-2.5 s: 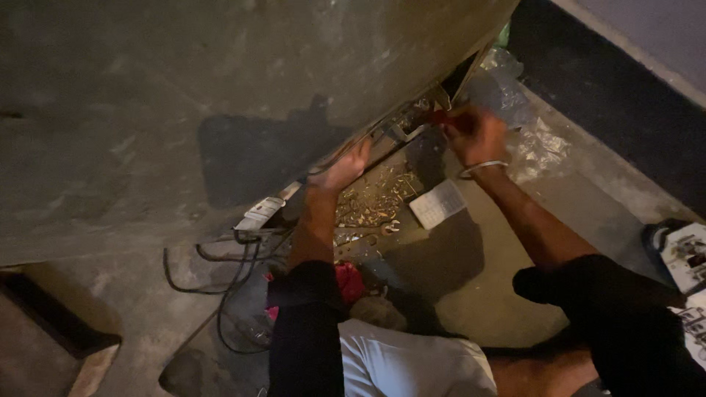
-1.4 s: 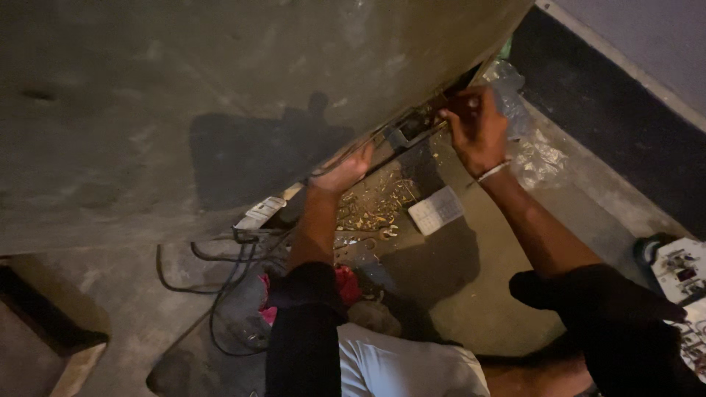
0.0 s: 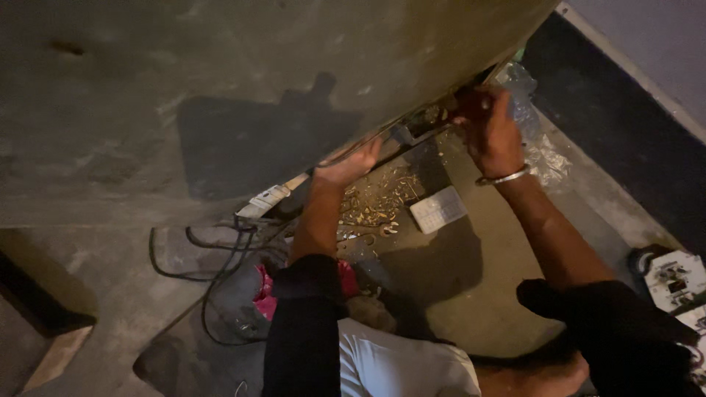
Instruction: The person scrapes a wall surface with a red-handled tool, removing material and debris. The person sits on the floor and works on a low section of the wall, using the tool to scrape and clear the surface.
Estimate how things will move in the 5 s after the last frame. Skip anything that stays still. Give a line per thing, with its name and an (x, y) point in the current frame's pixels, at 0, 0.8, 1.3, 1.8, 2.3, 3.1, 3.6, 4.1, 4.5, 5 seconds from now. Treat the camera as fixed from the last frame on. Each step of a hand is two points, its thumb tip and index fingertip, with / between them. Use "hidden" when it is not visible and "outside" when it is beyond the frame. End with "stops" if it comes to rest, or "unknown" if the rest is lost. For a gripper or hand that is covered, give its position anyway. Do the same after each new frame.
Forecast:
red-handled scraping tool: (468, 107) (466, 120) (461, 126) (455, 105) (461, 120) (456, 100) (467, 107) (460, 106) (456, 95) (457, 127)
right hand: (462, 116)/(478, 97) (473, 131)/(492, 116) (465, 135)/(475, 119) (456, 122)/(461, 110) (469, 127)/(470, 115) (464, 107)/(461, 95) (471, 120)/(477, 105) (460, 118)/(461, 107) (465, 102)/(471, 92) (469, 131)/(471, 122)

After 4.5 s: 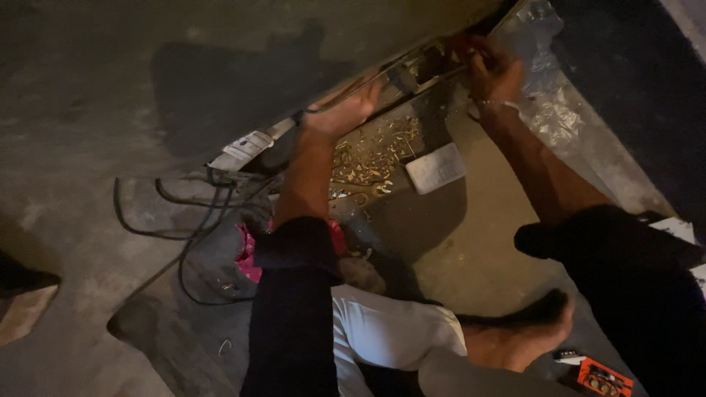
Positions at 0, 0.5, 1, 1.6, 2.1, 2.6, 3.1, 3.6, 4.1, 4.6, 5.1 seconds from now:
red-handled scraping tool: (461, 46) (460, 82) (445, 71) (456, 70) (472, 75) (446, 67) (465, 70) (451, 76) (442, 66) (443, 74) (448, 69)
right hand: (471, 54)/(478, 42) (474, 87)/(475, 77) (456, 74)/(458, 65) (469, 79)/(468, 75) (483, 82)/(487, 71) (455, 70)/(460, 67) (481, 74)/(483, 70) (454, 83)/(458, 71) (439, 71)/(448, 60) (446, 87)/(441, 66) (440, 73)/(449, 63)

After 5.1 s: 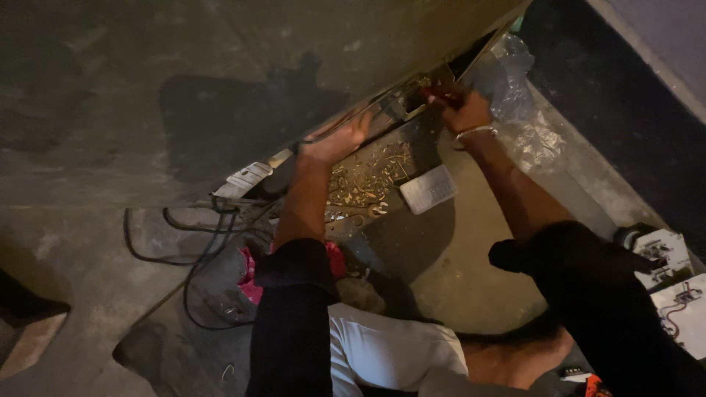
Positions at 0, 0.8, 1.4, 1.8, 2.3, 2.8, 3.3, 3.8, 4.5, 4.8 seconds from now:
red-handled scraping tool: (438, 94) (447, 93) (438, 83) (454, 94) (451, 88) (448, 81) (450, 80) (445, 80) (447, 89) (449, 80)
right hand: (431, 98)/(439, 88) (450, 100)/(447, 89) (439, 90)/(459, 92) (463, 99)/(467, 95) (450, 93)/(455, 89) (443, 78)/(444, 70) (442, 88)/(445, 80) (441, 80)/(439, 69) (443, 97)/(454, 107) (447, 86)/(442, 74)

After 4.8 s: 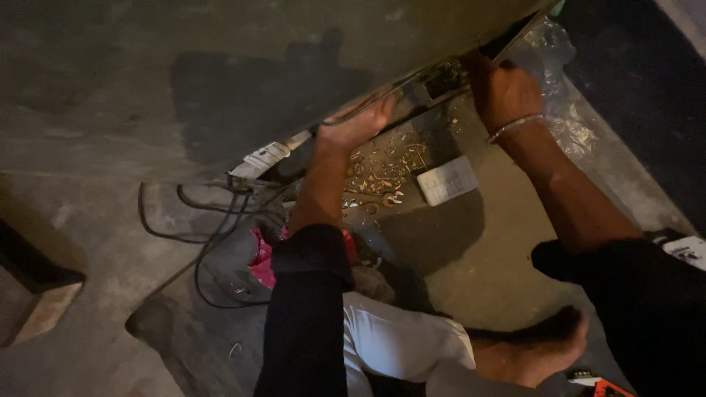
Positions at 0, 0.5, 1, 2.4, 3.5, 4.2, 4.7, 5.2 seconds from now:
red-handled scraping tool: (477, 68) (477, 72) (474, 80) (497, 71) (465, 82) (473, 83) (465, 93) (460, 91)
right hand: (474, 74)/(470, 62) (479, 78)/(474, 63) (476, 90)/(478, 85) (490, 72)/(499, 60) (472, 79)/(478, 74) (479, 86)/(492, 84) (478, 93)/(476, 100) (470, 91)/(471, 97)

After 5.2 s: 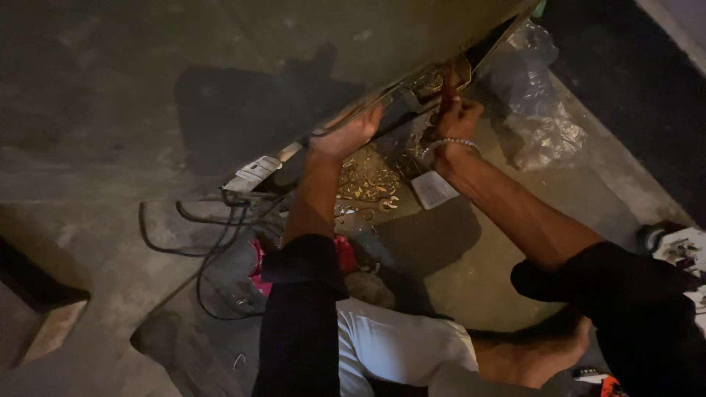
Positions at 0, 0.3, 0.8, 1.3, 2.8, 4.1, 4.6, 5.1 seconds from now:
red-handled scraping tool: (447, 96) (450, 92) (460, 87) (470, 79) (470, 73) (460, 72) (459, 75) (454, 78)
right hand: (456, 95)/(458, 101) (457, 94)/(458, 99) (468, 96)/(475, 92) (476, 76)/(476, 80) (473, 71)/(476, 74) (455, 75)/(461, 63) (453, 82)/(460, 67) (447, 87)/(454, 69)

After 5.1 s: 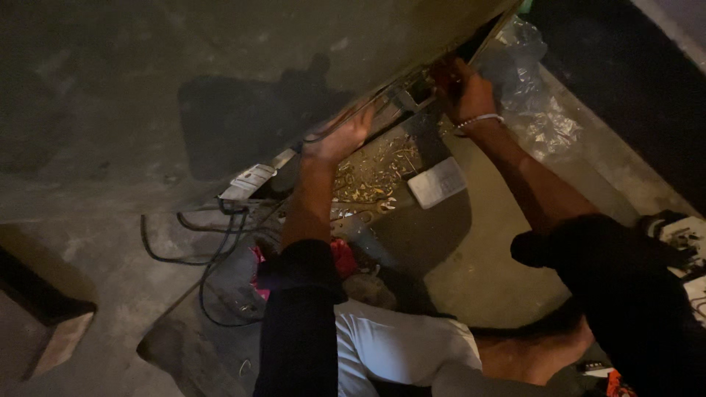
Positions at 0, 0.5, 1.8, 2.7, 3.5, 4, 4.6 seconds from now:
red-handled scraping tool: (445, 77) (450, 84) (461, 79) (471, 70) (450, 94) (423, 129) (442, 102)
left hand: (359, 109)/(363, 99) (361, 111)/(364, 99) (359, 106)/(362, 95) (358, 110)/(359, 100) (371, 154)/(369, 133) (365, 160)/(350, 113) (375, 174)/(363, 106)
right hand: (438, 87)/(444, 68) (449, 95)/(451, 76) (454, 88)/(461, 74) (453, 69)/(470, 58) (442, 100)/(458, 91) (423, 135)/(426, 111) (439, 109)/(452, 92)

